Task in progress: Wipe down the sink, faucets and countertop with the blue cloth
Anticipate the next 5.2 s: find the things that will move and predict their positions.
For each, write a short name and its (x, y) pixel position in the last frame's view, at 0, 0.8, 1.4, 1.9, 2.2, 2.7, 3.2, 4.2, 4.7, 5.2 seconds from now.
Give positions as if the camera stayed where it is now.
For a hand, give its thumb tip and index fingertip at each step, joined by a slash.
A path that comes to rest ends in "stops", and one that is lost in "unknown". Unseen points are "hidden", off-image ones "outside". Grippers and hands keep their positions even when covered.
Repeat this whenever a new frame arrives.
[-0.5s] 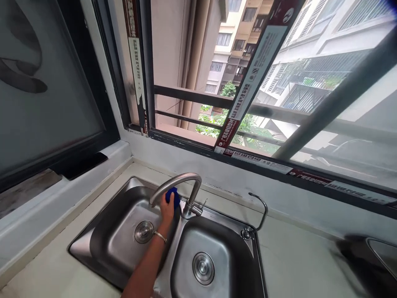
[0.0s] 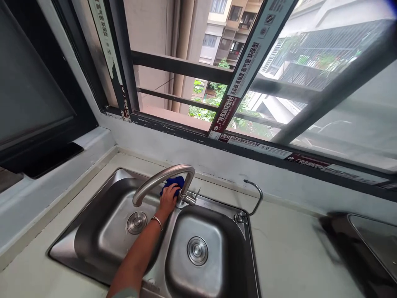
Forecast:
blue cloth: (174, 185) (171, 226) (168, 283) outside outside (268, 279) (249, 220) outside outside outside
left hand: (174, 197)/(180, 188) (163, 244)/(171, 234) outside outside outside (271, 283)/(273, 278) (268, 220)/(266, 217) outside outside outside

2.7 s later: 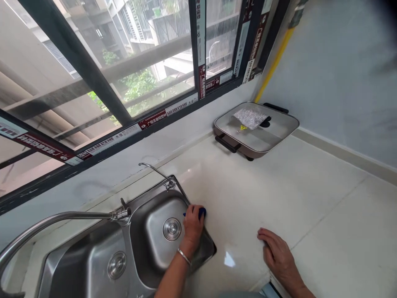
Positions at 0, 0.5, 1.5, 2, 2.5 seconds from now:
blue cloth: (200, 214) (174, 187) (229, 221) (235, 253) (243, 219)
left hand: (201, 214)/(203, 209) (183, 175)/(184, 172) (249, 247)/(257, 234) (243, 251)/(245, 236) (224, 211)/(228, 202)
right hand: (268, 248)/(259, 238) (269, 249)/(260, 239) (277, 240)/(268, 232) (252, 249)/(241, 232) (276, 210)/(261, 197)

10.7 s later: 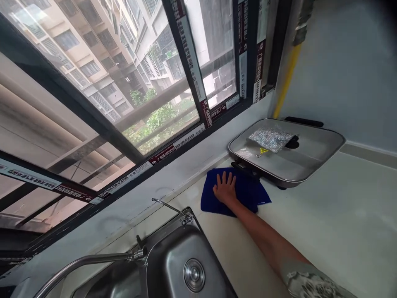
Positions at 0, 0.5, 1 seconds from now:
blue cloth: (234, 192) (218, 209) (262, 286)
right hand: (216, 187)/(218, 176) (205, 214)/(197, 205) (245, 287)/(224, 273)

